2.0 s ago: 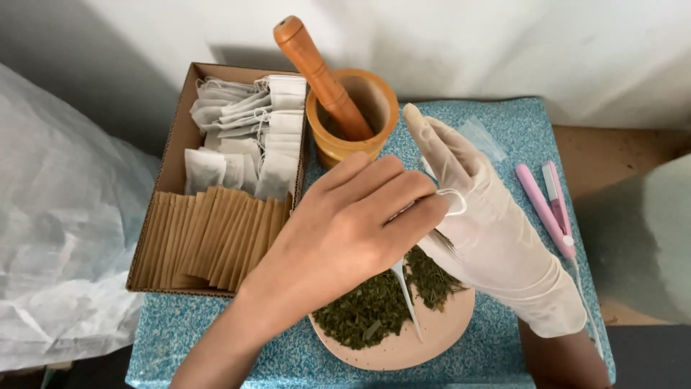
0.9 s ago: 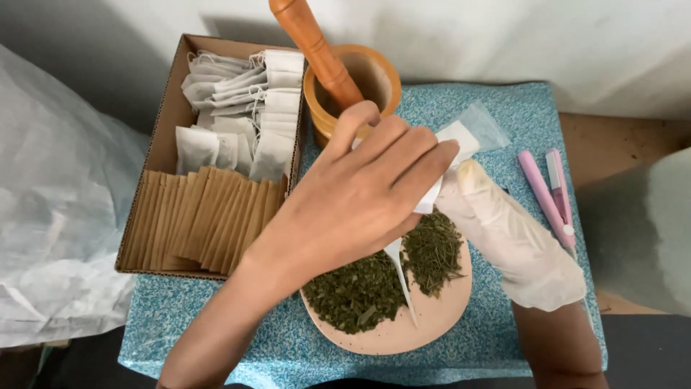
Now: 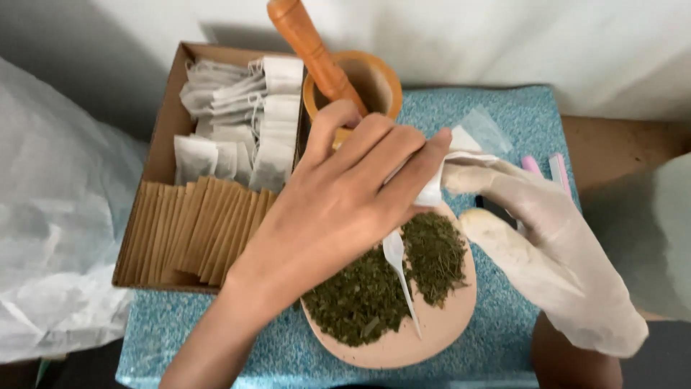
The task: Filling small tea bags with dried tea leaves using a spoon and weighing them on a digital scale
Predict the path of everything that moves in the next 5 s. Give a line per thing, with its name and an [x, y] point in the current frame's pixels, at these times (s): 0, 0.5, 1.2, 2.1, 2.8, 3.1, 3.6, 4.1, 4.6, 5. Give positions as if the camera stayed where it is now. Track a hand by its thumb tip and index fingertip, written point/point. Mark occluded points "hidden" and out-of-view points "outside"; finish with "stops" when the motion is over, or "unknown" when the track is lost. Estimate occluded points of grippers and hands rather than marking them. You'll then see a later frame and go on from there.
white drawstring tea bag: [434, 184] [409, 240] [361, 276] [356, 271] [367, 267] [365, 269] [277, 319] [271, 343] stops
white plastic spoon: [403, 281] [403, 281] [401, 283] [406, 301] [404, 317] [375, 349] [355, 332] [346, 310] [341, 284] [345, 272]
left hand: [432, 195]/[437, 139] [428, 274]/[418, 197] [375, 293]/[367, 254] [369, 285]/[360, 244] [378, 288]/[374, 242] [380, 290]/[373, 244] [306, 349]/[271, 286] [294, 346]/[259, 316] stops
right hand: [460, 210]/[437, 198] [504, 255]/[489, 242] [414, 305]/[416, 292] [431, 310]/[424, 298] [431, 332]/[423, 308] [410, 365]/[392, 341] [387, 347]/[375, 317] [382, 316]/[365, 294] [373, 287]/[361, 269] [378, 270]/[371, 264]

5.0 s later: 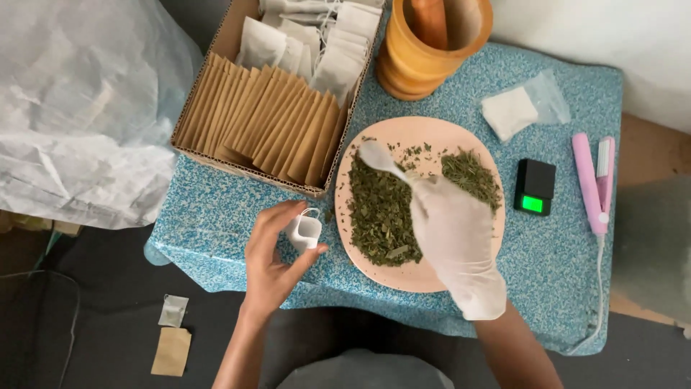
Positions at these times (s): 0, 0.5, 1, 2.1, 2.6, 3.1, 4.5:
white drawstring tea bag: [304, 232] [306, 232] [305, 231] [303, 232] [304, 232] [302, 231] [337, 243]
white plastic spoon: [398, 173] [395, 172] [403, 171] [389, 204] [386, 202] [379, 230] [410, 271]
left hand: [324, 242]/[302, 204] [326, 243]/[305, 204] [324, 244]/[305, 206] [322, 246]/[306, 207] [323, 246]/[306, 208] [322, 246]/[304, 207] [352, 261]/[339, 220]
right hand: [415, 192]/[409, 187] [418, 185]/[409, 186] [426, 181]/[416, 181] [410, 232]/[402, 205] [402, 226]/[398, 206] [400, 257]/[391, 228] [442, 295]/[427, 279]

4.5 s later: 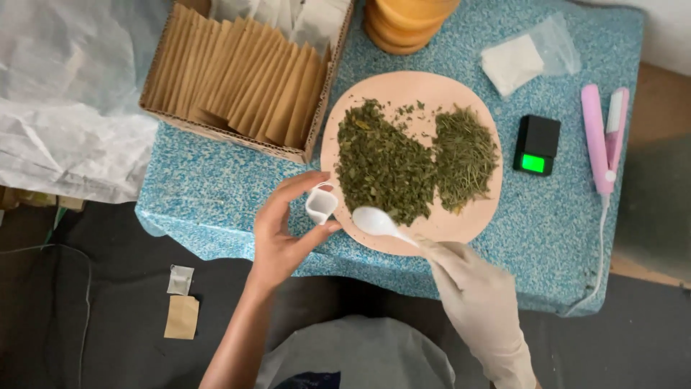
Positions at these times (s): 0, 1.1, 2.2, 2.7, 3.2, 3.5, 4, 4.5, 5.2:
white drawstring tea bag: [321, 205] [375, 196] [374, 194] [369, 197] [376, 200] [386, 196] [384, 195] [377, 189] [379, 189]
white plastic spoon: [402, 234] [441, 225] [440, 200] [433, 203] [407, 197] [425, 191] [412, 200] [491, 217] [452, 205]
left hand: [338, 223]/[322, 181] [390, 224]/[382, 170] [388, 218]/[382, 164] [389, 220]/[383, 166] [391, 223]/[390, 173] [394, 214]/[388, 172] [390, 211]/[385, 171] [379, 204]/[378, 164] [380, 204]/[374, 166]
right hand: [434, 258]/[419, 242] [465, 239]/[452, 226] [478, 209]/[465, 199] [488, 217]/[459, 209] [432, 206]/[424, 190] [436, 201]/[417, 182] [408, 201]/[412, 178] [536, 224]/[531, 220] [471, 214]/[474, 202]

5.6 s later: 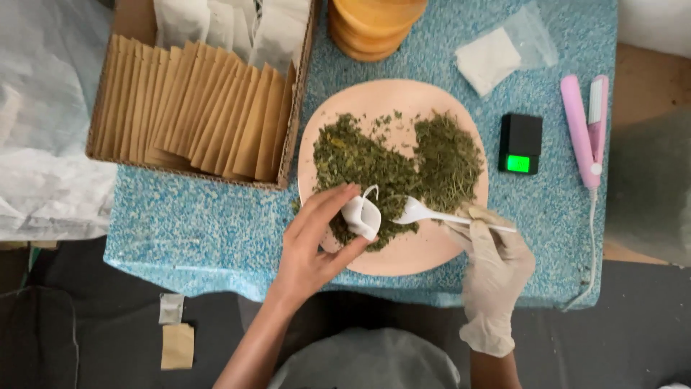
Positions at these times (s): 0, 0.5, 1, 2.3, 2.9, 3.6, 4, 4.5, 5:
white drawstring tea bag: [362, 217] [361, 218] [359, 217] [347, 205] [357, 212] stops
white plastic spoon: [447, 217] [461, 211] [446, 220] [462, 255] [443, 236] [450, 217] [452, 211] [443, 215] [450, 215]
left hand: [366, 234]/[354, 192] [368, 237]/[356, 191] [372, 237]/[358, 190] [350, 229]/[330, 182] [359, 230]/[344, 186] [364, 235]/[356, 190] stops
right hand: [477, 223]/[472, 214] [501, 214]/[494, 202] [483, 226]/[484, 214] [511, 258]/[508, 265] [468, 243]/[467, 228] [484, 219]/[472, 206] [485, 213]/[475, 206] [475, 215]/[466, 212] [490, 215]/[483, 205]

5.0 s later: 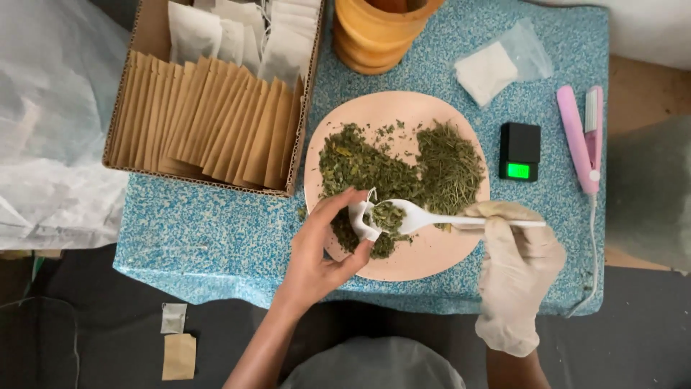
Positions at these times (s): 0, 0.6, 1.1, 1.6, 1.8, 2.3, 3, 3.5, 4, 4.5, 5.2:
white plastic spoon: [451, 220] [439, 225] [416, 235] [419, 233] [426, 239] [452, 243] [473, 249] [467, 257] [480, 253] [476, 239] [432, 245]
right hand: [490, 220]/[483, 211] [452, 221]/[457, 218] [409, 237]/[401, 218] [417, 234]/[415, 215] [439, 240]/[431, 228] [481, 233]/[477, 223] [513, 254]/[514, 251] [511, 259]/[509, 255] [523, 270]/[508, 262] [511, 239]/[508, 230] [452, 248]/[454, 237]

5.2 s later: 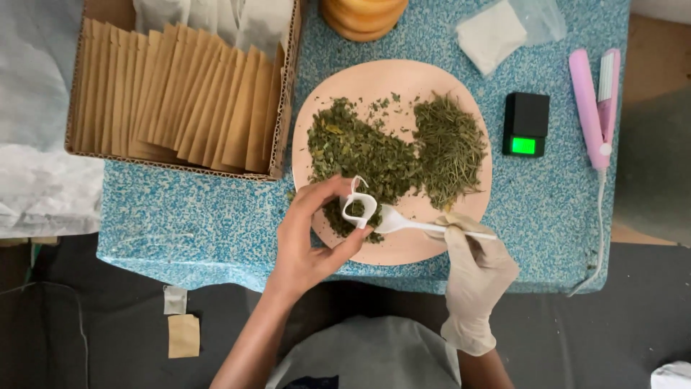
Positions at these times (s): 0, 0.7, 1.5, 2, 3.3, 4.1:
white drawstring tea bag: [358, 209] [358, 212] [355, 209] [359, 209] [345, 208] [313, 261]
white plastic spoon: [430, 227] [460, 219] [449, 212] [435, 231] [495, 272] [423, 235]
left hand: [365, 227]/[352, 188] [367, 233]/[354, 188] [367, 232]/[349, 178] [369, 231]/[356, 184] [351, 222]/[346, 176] [304, 241]/[326, 216]
right hand: [451, 230]/[453, 219] [495, 223]/[489, 210] [489, 211]/[491, 208] [457, 227]/[465, 234] [530, 289]/[528, 294] [425, 252]/[439, 255]

